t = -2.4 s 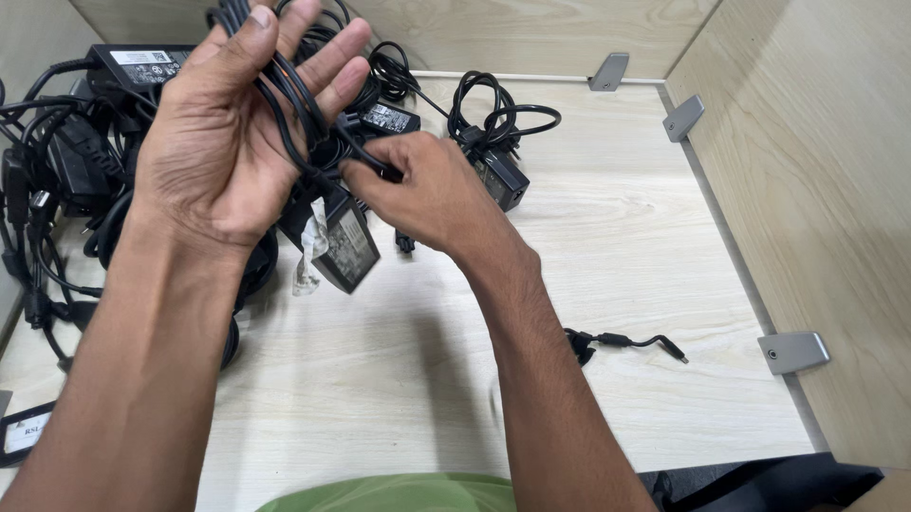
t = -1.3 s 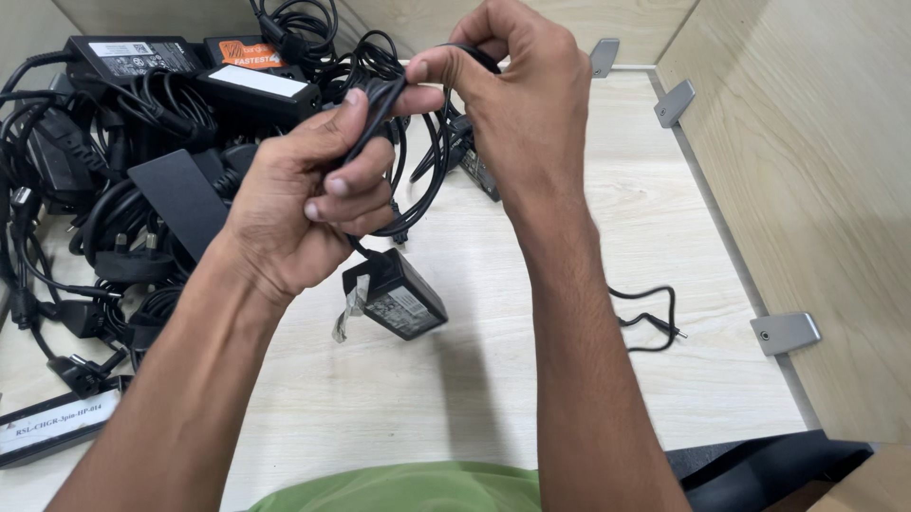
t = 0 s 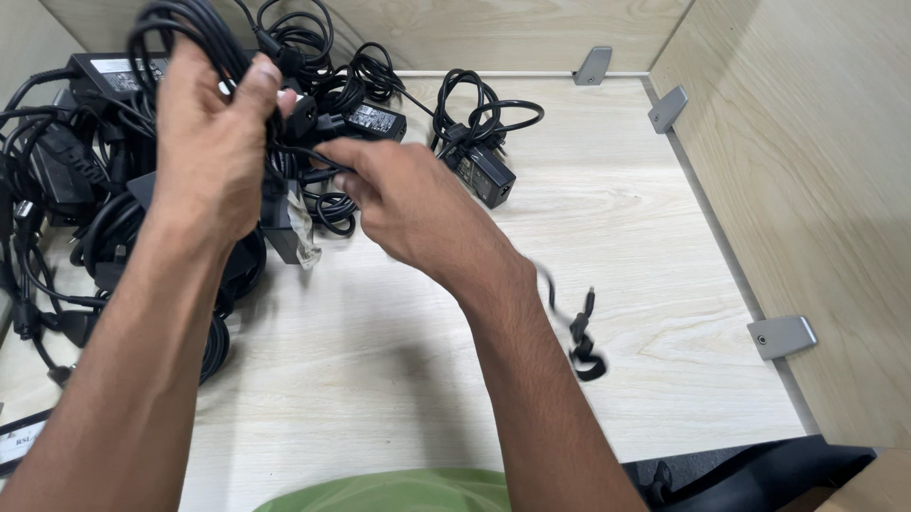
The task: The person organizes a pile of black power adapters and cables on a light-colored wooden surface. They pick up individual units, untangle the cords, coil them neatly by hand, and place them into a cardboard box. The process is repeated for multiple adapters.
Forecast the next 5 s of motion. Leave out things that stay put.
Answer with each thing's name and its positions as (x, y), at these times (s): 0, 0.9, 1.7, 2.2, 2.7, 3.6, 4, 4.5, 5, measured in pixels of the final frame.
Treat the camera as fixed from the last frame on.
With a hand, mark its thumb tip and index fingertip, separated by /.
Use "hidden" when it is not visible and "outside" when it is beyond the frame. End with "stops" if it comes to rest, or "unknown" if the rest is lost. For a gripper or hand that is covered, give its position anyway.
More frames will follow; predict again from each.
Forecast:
black power adapter with cable and strap: (282, 156) (356, 226) (286, 150) (285, 159) (369, 207) (350, 195) (349, 204) (360, 201) (342, 194)
left hand: (269, 61)/(260, 33) (291, 82)/(349, 124) (185, 3)/outside (294, 61)/(295, 48) (366, 125)/(394, 152) (249, 51)/(234, 145) (236, 52)/(217, 162) (283, 62)/(292, 120) (239, 62)/(283, 110)
right hand: (346, 186)/(328, 161) (387, 94)/(419, 146) (356, 147)/(347, 173) (344, 189)/(337, 183) (373, 86)/(404, 61) (341, 110)/(324, 142) (325, 124)/(332, 172) (361, 93)/(362, 135) (300, 122)/(338, 108)

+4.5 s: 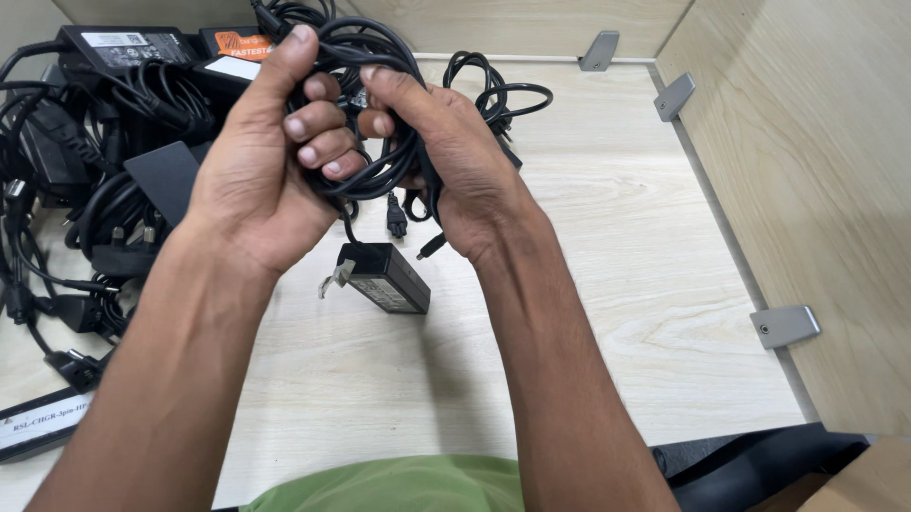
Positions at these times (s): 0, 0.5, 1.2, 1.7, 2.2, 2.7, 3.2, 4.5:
black power adapter with cable and strap: (370, 182) (350, 176) (355, 160) (382, 142) (409, 149) (375, 196) (377, 203) (402, 204)
left hand: (293, 34)/(301, 96) (246, 33)/(290, 86) (245, 27)/(289, 74) (241, 24)/(318, 87) (334, 96)/(384, 103) (397, 78)/(366, 137) (369, 94)/(361, 139) (402, 152)/(406, 145)
right hand: (374, 69)/(373, 114) (310, 98)/(347, 86) (359, 93)/(348, 123) (392, 49)/(398, 101) (428, 73)/(430, 76) (367, 151)/(388, 151) (369, 153)/(387, 136) (439, 73)/(429, 46)

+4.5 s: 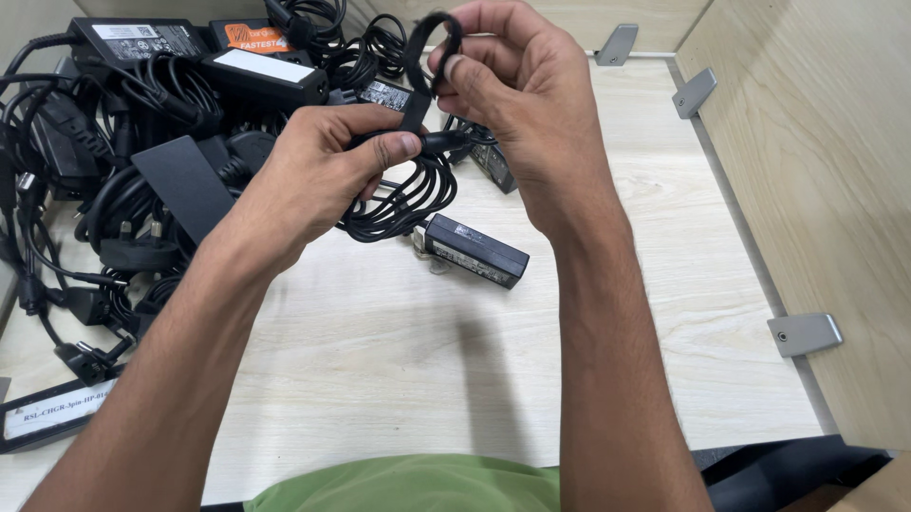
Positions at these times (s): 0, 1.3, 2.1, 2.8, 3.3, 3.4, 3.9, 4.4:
black power adapter with cable and strap: (413, 199) (369, 166) (375, 156) (379, 166) (386, 174) (389, 174) (379, 171) (375, 175)
left hand: (414, 146)/(417, 138) (357, 82)/(372, 68) (365, 95)/(343, 72) (363, 112)/(373, 124) (353, 99)/(358, 108) (357, 97)/(366, 114) (353, 93)/(354, 120) (344, 52)/(358, 137)
right hand: (454, 63)/(444, 35) (372, 88)/(382, 114) (374, 81)/(388, 112) (381, 110)/(378, 117) (401, 115)/(400, 126) (402, 116)/(402, 121) (388, 118)/(394, 125) (382, 112)/(449, 94)

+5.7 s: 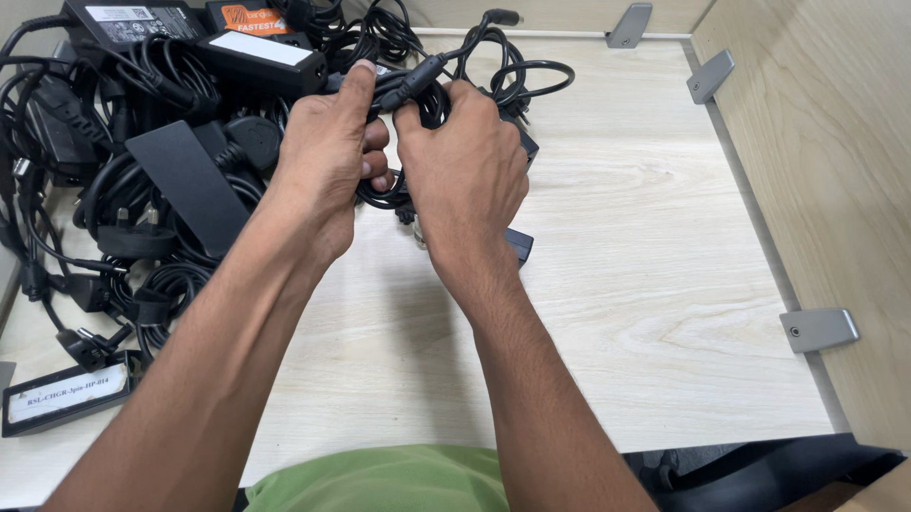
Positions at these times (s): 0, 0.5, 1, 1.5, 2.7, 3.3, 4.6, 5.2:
black power adapter with cable and strap: (391, 178) (379, 177) (351, 154) (375, 152) (375, 150) (398, 144) (347, 150) (356, 151)
left hand: (365, 66)/(384, 123) (341, 62)/(354, 109) (295, 33)/(294, 76) (342, 32)/(333, 83) (334, 34)/(354, 37) (402, 98)/(412, 76) (339, 64)/(350, 113) (289, 43)/(343, 94)
right hand: (401, 104)/(423, 127) (385, 112)/(427, 93) (379, 119)/(393, 121) (400, 102)/(404, 108) (373, 78)/(359, 97) (435, 41)/(409, 72) (387, 81)/(382, 81) (358, 60)/(349, 86)

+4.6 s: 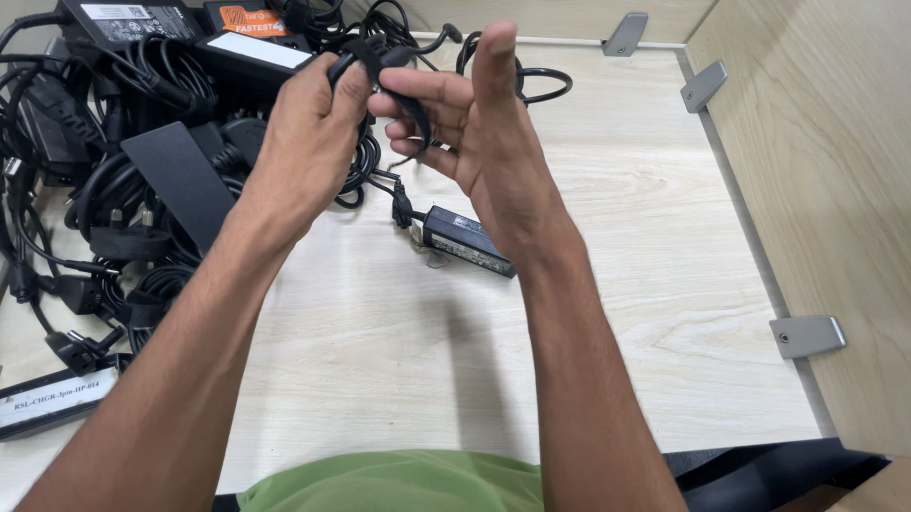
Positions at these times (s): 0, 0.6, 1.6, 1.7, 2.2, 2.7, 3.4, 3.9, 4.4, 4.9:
black power adapter with cable and strap: (364, 149) (374, 151) (396, 159) (394, 161) (425, 142) (429, 147) (433, 162) (413, 149) (398, 157) (393, 154)
left hand: (360, 63)/(366, 112) (312, 40)/(364, 93) (406, 80)/(416, 82) (403, 88)/(413, 85) (429, 138)/(438, 126) (427, 155)/(436, 152) (420, 162)/(432, 149) (402, 140)/(401, 112) (364, 149)/(378, 133) (375, 132)/(372, 139)
right hand: (414, 83)/(405, 82) (383, 60)/(372, 85) (406, 98)/(405, 108) (403, 101)/(402, 110) (464, 42)/(440, 45) (445, 105)/(451, 151) (443, 111)/(435, 159) (420, 102)/(419, 157) (393, 114)/(419, 168) (404, 107)/(418, 127)

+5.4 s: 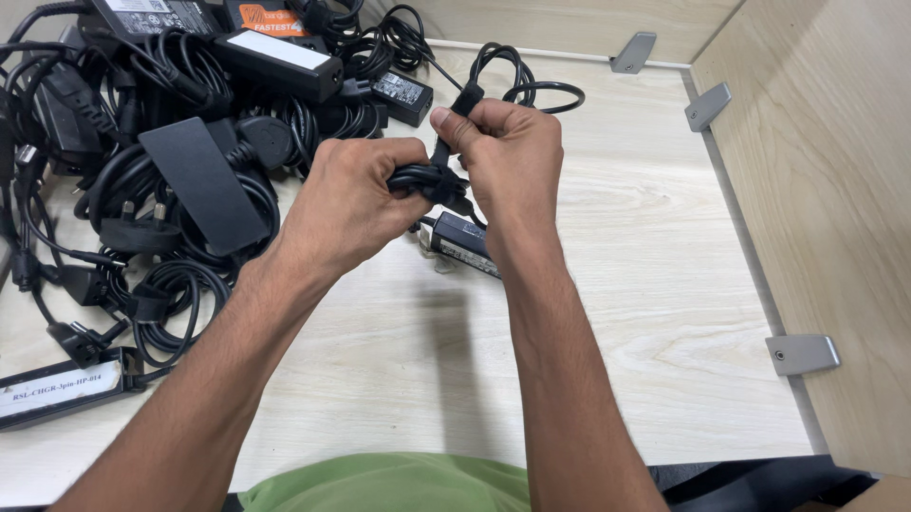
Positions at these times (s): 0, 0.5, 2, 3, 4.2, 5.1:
black power adapter with cable and strap: (433, 182) (456, 176) (397, 170) (384, 162) (398, 139) (410, 148)
left hand: (433, 192)/(421, 202) (450, 162)/(435, 190) (347, 55)/(386, 104) (341, 24)/(371, 63) (388, 40)/(395, 74) (409, 67)/(417, 73)
right hand: (436, 117)/(441, 141) (457, 83)/(450, 107) (403, 108)/(402, 130) (399, 79)/(396, 95) (420, 101)/(386, 137) (434, 89)/(405, 104)

